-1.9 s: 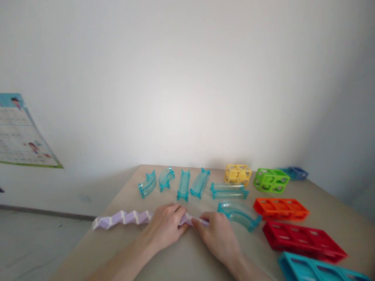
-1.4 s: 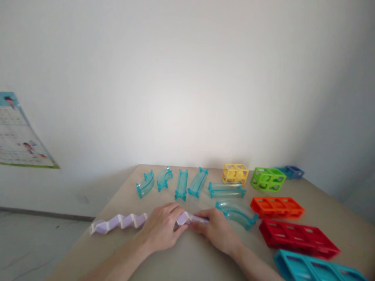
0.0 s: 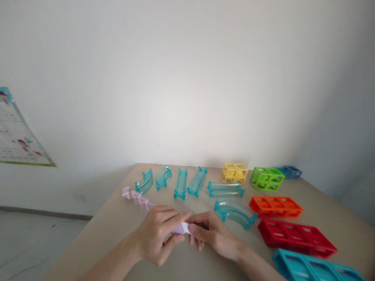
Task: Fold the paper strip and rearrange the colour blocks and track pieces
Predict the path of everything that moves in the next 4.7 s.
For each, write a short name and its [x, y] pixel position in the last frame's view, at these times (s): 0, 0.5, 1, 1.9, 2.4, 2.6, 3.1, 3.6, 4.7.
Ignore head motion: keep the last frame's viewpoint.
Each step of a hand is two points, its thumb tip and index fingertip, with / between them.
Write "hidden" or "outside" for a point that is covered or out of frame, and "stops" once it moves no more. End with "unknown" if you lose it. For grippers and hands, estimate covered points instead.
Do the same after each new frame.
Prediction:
purple and white folding snake strip: [171, 224] [173, 231] [173, 220] [175, 215] [178, 213] [179, 213] [183, 213] [189, 214] [196, 209]
left hand: [182, 236]/[193, 216] [187, 252]/[184, 237] [185, 247]/[184, 214] [182, 216]/[187, 204] [182, 217]/[189, 203] [182, 217]/[190, 203] [185, 219]/[190, 203] [185, 216]/[188, 209] [182, 218]/[187, 205]
right hand: [188, 226]/[188, 242] [193, 230]/[201, 260] [194, 231]/[185, 218] [187, 212]/[193, 224] [197, 203]/[192, 219] [197, 204]/[192, 217] [201, 203]/[198, 222] [198, 207]/[203, 222] [202, 204]/[196, 221]

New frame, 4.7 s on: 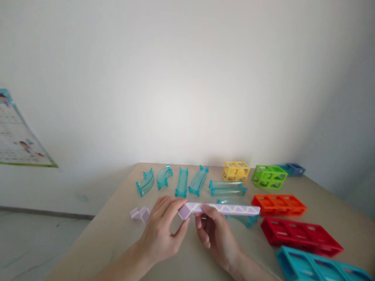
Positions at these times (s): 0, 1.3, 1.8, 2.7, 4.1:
purple and white folding snake strip: [197, 208] [201, 207] [215, 213] [215, 218] [229, 218]
left hand: [184, 217]/[188, 204] [184, 212]/[182, 213] [186, 219]/[186, 214] [187, 219]/[189, 213] [189, 224]/[194, 216]
right hand: [204, 203]/[198, 220] [199, 207]/[208, 222] [196, 210]/[202, 227] [193, 218]/[197, 222] [193, 214]/[197, 224]

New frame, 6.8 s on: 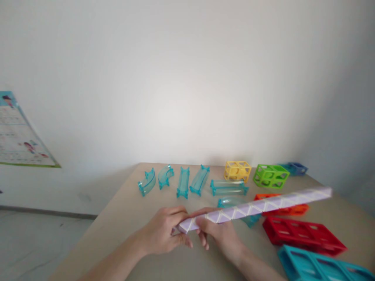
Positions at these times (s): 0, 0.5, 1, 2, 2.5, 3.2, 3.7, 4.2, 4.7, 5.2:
purple and white folding snake strip: [249, 208] [245, 230] [258, 223] [262, 222] [250, 238] [270, 215] [270, 213] [259, 236] [264, 213] [270, 214]
left hand: [195, 242]/[191, 228] [185, 217]/[186, 212] [189, 222]/[187, 219] [187, 219]/[188, 220] [189, 221]/[193, 214] [186, 225]/[193, 206] [190, 223]/[195, 205] [192, 225]/[186, 231] [183, 216]/[186, 239] [183, 208]/[185, 235]
right hand: [196, 216]/[192, 219] [195, 215]/[195, 215] [200, 213]/[201, 229] [199, 213]/[202, 227] [196, 218]/[194, 220] [206, 212]/[204, 229] [198, 214]/[201, 219] unknown

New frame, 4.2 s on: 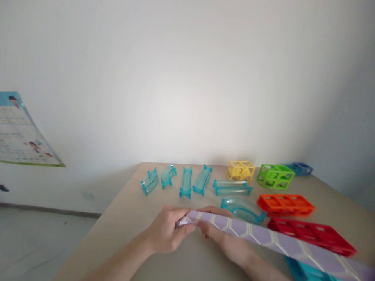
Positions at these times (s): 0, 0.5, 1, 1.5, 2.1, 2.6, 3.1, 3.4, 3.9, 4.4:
purple and white folding snake strip: [264, 237] [270, 214] [276, 215] [279, 221] [244, 202] [276, 218] [276, 219] [276, 222] [267, 240] [253, 244]
left hand: [195, 225]/[189, 231] [186, 216]/[189, 239] [186, 207]/[188, 235] [187, 201]/[188, 227] [188, 208]/[189, 232] [186, 206]/[189, 224] [188, 203]/[186, 224] [186, 202]/[185, 224] [188, 200]/[187, 225] [185, 197]/[188, 214]

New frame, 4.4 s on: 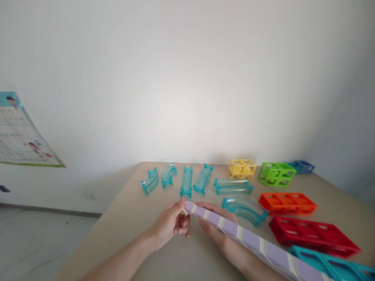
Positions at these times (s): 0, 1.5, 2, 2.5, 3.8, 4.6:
purple and white folding snake strip: [255, 243] [232, 206] [129, 245] [160, 232] [161, 224] [161, 224]
curved teal track piece: [151, 182] [151, 182] [151, 182] [151, 182] [166, 180] [170, 183]
curved teal track piece: [168, 175] [168, 175] [168, 175] [168, 175] [175, 173] [177, 171]
straight teal track piece: [203, 179] [203, 179] [203, 179] [203, 179] [191, 179] [192, 177]
left hand: [186, 197]/[189, 214] [147, 215]/[149, 221] unknown
right hand: [200, 219]/[197, 207] [228, 195]/[223, 198] [199, 231]/[193, 231] [197, 240]/[196, 243] [187, 174]/[192, 177] [183, 178]/[183, 174]

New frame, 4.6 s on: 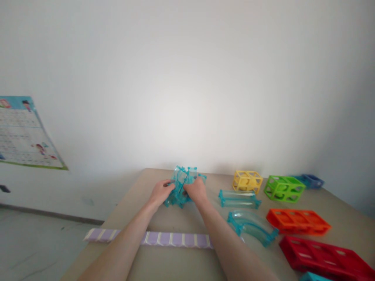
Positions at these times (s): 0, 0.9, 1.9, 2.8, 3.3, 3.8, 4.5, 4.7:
curved teal track piece: [173, 193] [166, 187] [171, 184] [173, 183] [171, 181] stops
curved teal track piece: [180, 180] [172, 176] [176, 176] [178, 175] [185, 179] stops
straight teal track piece: [184, 193] [181, 193] [182, 187] [179, 188] [192, 186] stops
straight teal track piece: [240, 199] [240, 199] [240, 199] [240, 199] [240, 199] [236, 198] [226, 187] [219, 188]
curved teal track piece: [253, 226] [253, 226] [253, 226] [253, 226] [253, 226] [253, 226] [230, 204] [220, 201]
left hand: [174, 185]/[177, 184] [165, 182]/[168, 185] [176, 181]/[179, 176] [167, 174]/[167, 166] [178, 191]/[178, 183] [177, 190]/[178, 191] stops
right hand: [186, 188]/[186, 183] [182, 185]/[183, 185] [184, 176]/[180, 175] unknown

